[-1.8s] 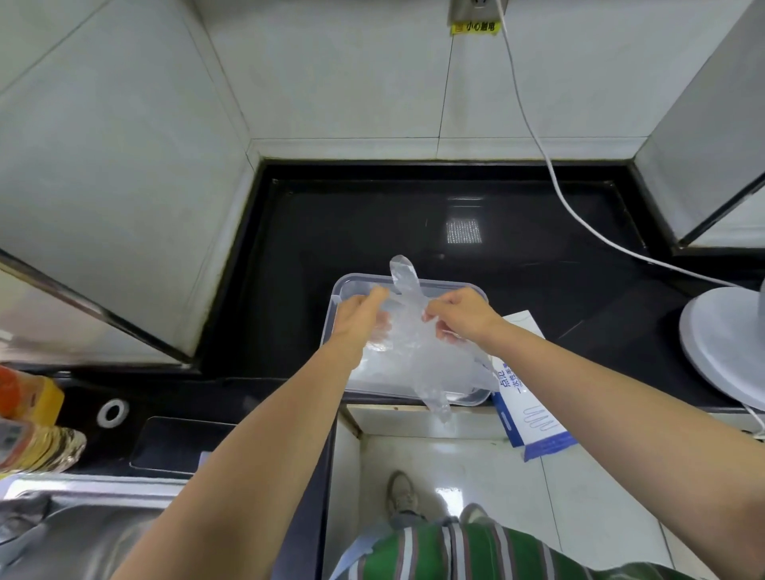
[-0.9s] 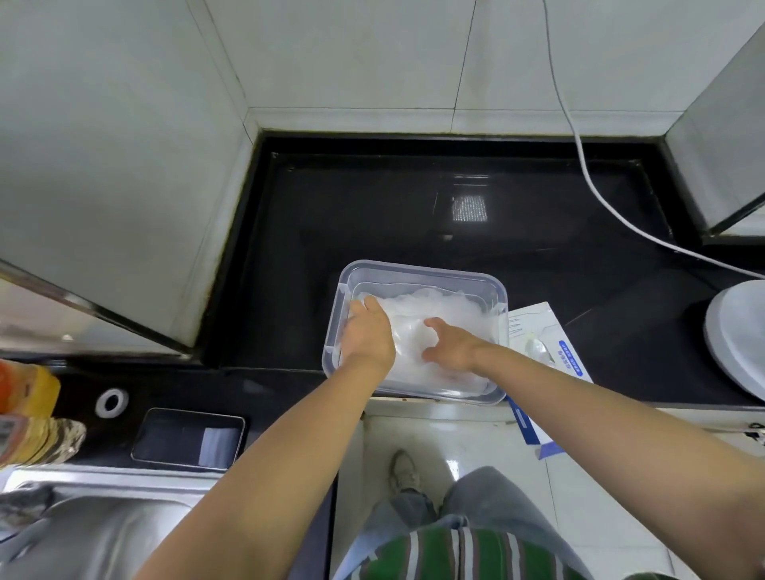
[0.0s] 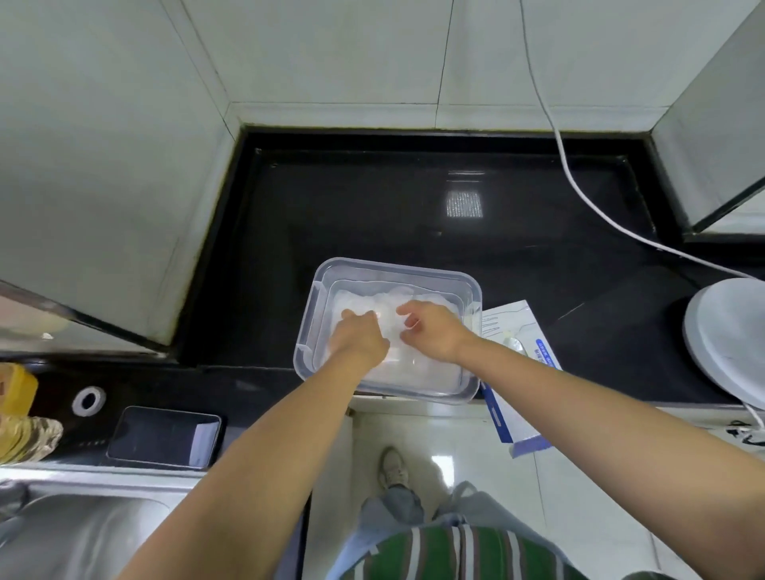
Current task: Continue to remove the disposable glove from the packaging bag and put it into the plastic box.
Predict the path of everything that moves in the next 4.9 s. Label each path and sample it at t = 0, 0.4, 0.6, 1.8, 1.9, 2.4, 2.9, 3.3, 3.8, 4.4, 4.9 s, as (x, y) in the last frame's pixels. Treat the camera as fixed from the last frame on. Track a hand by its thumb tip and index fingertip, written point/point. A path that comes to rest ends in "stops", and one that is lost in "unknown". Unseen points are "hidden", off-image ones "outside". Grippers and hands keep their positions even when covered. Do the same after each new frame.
clear disposable glove: hidden hidden (526, 360) (543, 341) (545, 339) (522, 349) (428, 330) (414, 317) (406, 320) (407, 334) (397, 339)
left hand: (383, 333)/(373, 312) (506, 324)/(499, 324) (540, 374)/(530, 348) (558, 347)/(537, 320) (553, 330)/(528, 295) (497, 331)/(499, 319) (385, 271)/(393, 297) (397, 300)/(394, 299) (375, 291)/(375, 300) (356, 313)/(353, 300) (385, 338)/(378, 309)
right hand: (402, 330)/(397, 307) (508, 318)/(499, 327) (525, 371)/(516, 350) (559, 301)/(536, 324) (560, 300)/(532, 319) (524, 287)/(513, 323) (447, 306)/(456, 329) (440, 264)/(428, 301) (426, 316)/(422, 303) (398, 297)/(384, 297) (400, 352)/(384, 312)

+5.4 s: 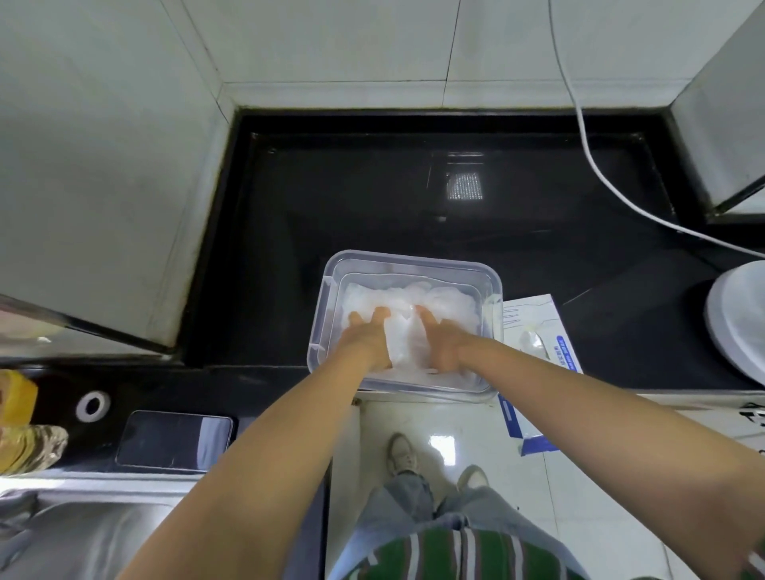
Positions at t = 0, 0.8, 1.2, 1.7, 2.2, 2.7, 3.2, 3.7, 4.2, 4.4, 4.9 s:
white and blue glove packaging bag: (538, 365) (538, 365) (531, 390) (532, 379) (536, 372) stops
clear disposable glove: hidden hidden (534, 362) (561, 331) (580, 293) (509, 283) (436, 310) (404, 326) (403, 330) (405, 332) hidden
left hand: (391, 361)/(385, 309) (561, 336)/(558, 326) (547, 398)/(534, 352) (538, 393)/(526, 338) (549, 295)/(528, 284) (446, 267)/(451, 274) (368, 278)/(366, 282) (364, 306)/(357, 274) (387, 355)/(375, 300) (393, 356)/(375, 306) (434, 289)/(422, 280)
right hand: (425, 363)/(415, 303) (544, 370)/(539, 364) (541, 367)/(533, 365) (588, 298)/(575, 300) (588, 288)/(581, 301) (571, 233)/(506, 266) (506, 242)/(498, 230) (419, 331)/(409, 301) (419, 365)/(411, 304) (423, 371)/(416, 306) (468, 276)/(459, 284)

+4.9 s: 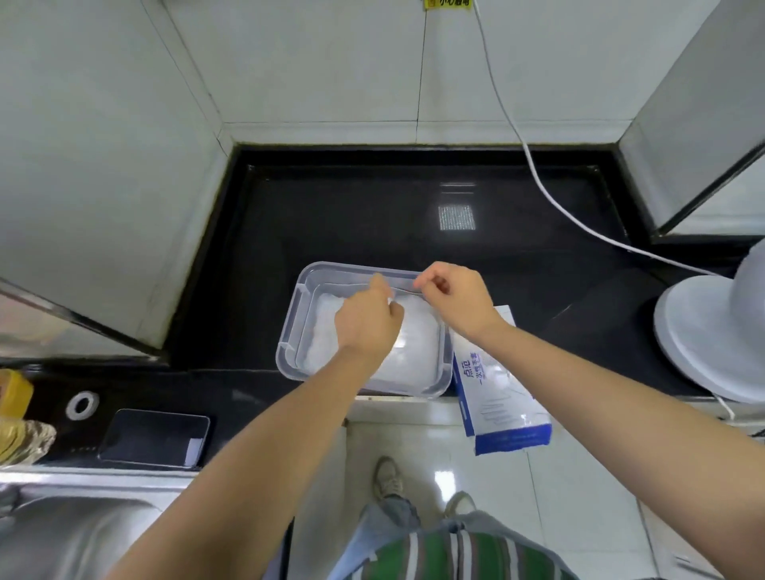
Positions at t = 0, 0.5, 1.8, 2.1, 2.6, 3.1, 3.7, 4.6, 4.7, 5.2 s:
clear disposable glove: hidden hidden (489, 305) (452, 297) (390, 316) (374, 333) (375, 337) hidden hidden hidden
left hand: (393, 294)/(383, 287) (505, 371)/(492, 349) (470, 295)/(464, 302) (415, 279)/(419, 283) (332, 295)/(328, 293) (341, 311)/(347, 287) (357, 369)/(352, 315) (503, 362)/(484, 340) (496, 377)/(480, 347) (493, 392)/(474, 339)
right hand: (422, 282)/(414, 289) (491, 367)/(483, 353) (509, 299)/(497, 318) (465, 303)/(467, 312) (452, 255)/(448, 235) (373, 353)/(365, 319) (389, 367)/(391, 319) (490, 371)/(482, 357) (490, 370)/(479, 355) (501, 353)/(501, 356)

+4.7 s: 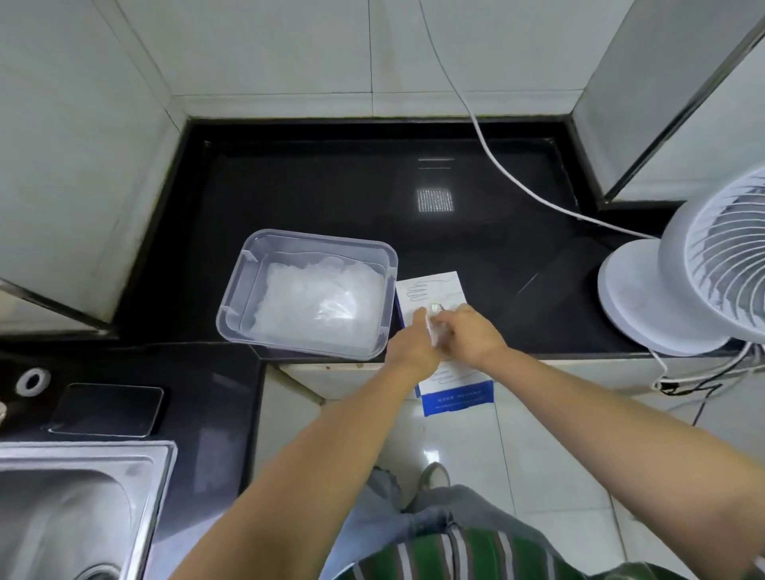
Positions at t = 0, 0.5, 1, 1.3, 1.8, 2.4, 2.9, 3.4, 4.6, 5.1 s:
clear disposable glove: (435, 323) (444, 327) (463, 280) (478, 287) (438, 271) (338, 295) (331, 303) (329, 307) hidden hidden
left hand: (441, 338)/(428, 311) (439, 353)/(423, 304) (434, 357)/(422, 307) (432, 328)/(428, 303) (394, 249)/(399, 257) (281, 267)/(278, 252) (312, 270)/(307, 254) (313, 334)/(305, 286) (441, 336)/(433, 305) (440, 355)/(424, 302)
right hand: (438, 333)/(430, 320) (446, 315)/(446, 318) (491, 268)/(485, 268) (473, 269)/(469, 268) (435, 266)/(425, 265) (370, 214)/(357, 210) (328, 305)/(326, 286) (342, 317)/(354, 285) (443, 332)/(433, 317) (445, 307)/(446, 313)

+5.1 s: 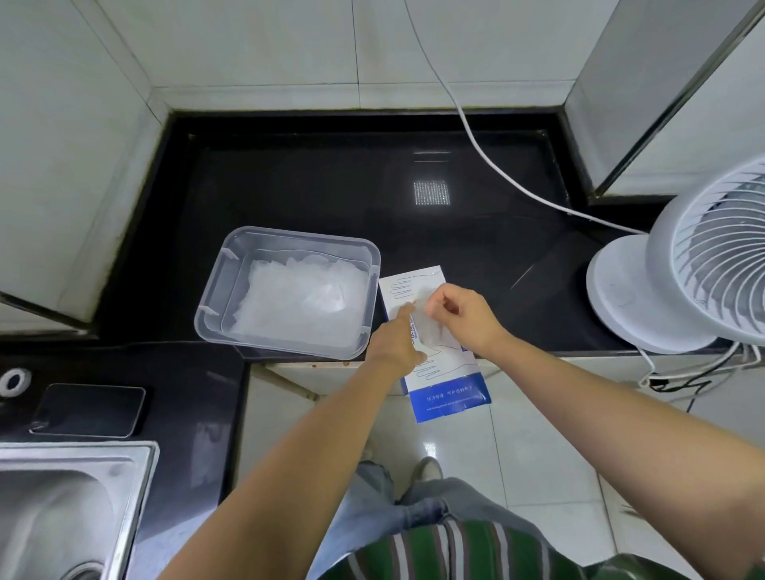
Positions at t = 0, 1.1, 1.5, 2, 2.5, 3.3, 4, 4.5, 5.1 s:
clear disposable glove: (428, 323) (435, 310) (426, 321) (449, 278) (414, 281) (308, 295) (306, 284) (307, 296) (311, 307)
left hand: (424, 354)/(409, 300) (423, 352)/(410, 302) (422, 353)/(410, 305) (422, 349)/(412, 303) (392, 243)/(393, 252) (268, 242)/(272, 259) (241, 264)/(240, 255) (272, 276)/(275, 253) (295, 325)/(290, 286)
right hand: (429, 306)/(430, 312) (436, 299)/(440, 300) (434, 318)/(436, 322) (456, 261)/(445, 263) (420, 259)/(411, 278) (323, 259)/(315, 252) (309, 216)/(297, 199) (306, 330)/(303, 284) (340, 328)/(322, 280)

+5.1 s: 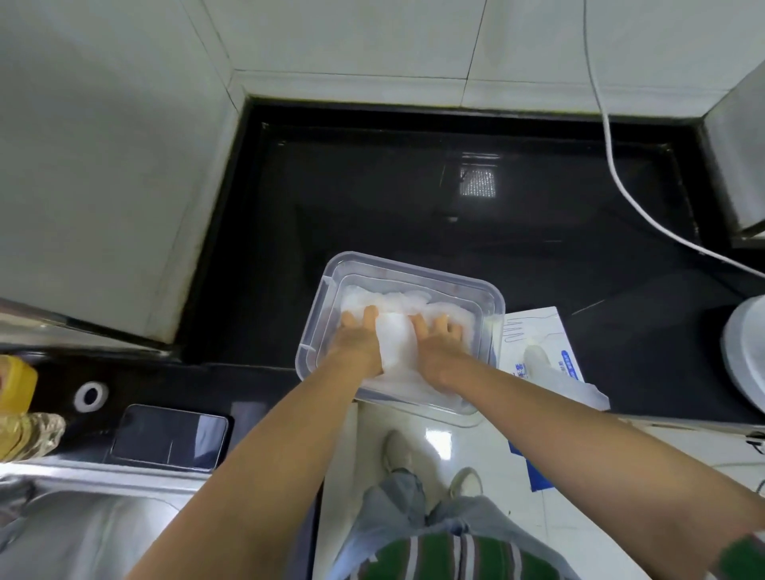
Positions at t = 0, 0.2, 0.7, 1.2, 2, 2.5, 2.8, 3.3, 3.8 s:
white and blue glove packaging bag: (540, 389) (540, 389) (540, 389) (533, 391) (528, 397) (532, 399) (539, 405) (532, 402) (539, 395)
clear disposable glove: (559, 380) (559, 380) (559, 380) (549, 384) (556, 385) (568, 390) (570, 390) (583, 346) (592, 353)
left hand: (381, 357)/(375, 310) (383, 359)/(373, 306) (485, 314)/(476, 309) (548, 418)/(532, 355) (552, 400)/(529, 358) (555, 395)/(539, 359) (563, 398)/(547, 366) (556, 391)/(539, 363) (622, 393)/(585, 333)
right hand: (434, 367)/(414, 310) (431, 366)/(413, 312) (526, 313)/(533, 326) (560, 369)/(562, 386) (555, 379)/(550, 379) (570, 381)/(555, 377) (549, 395)/(553, 384) (629, 336)/(589, 338) (620, 298)/(581, 303)

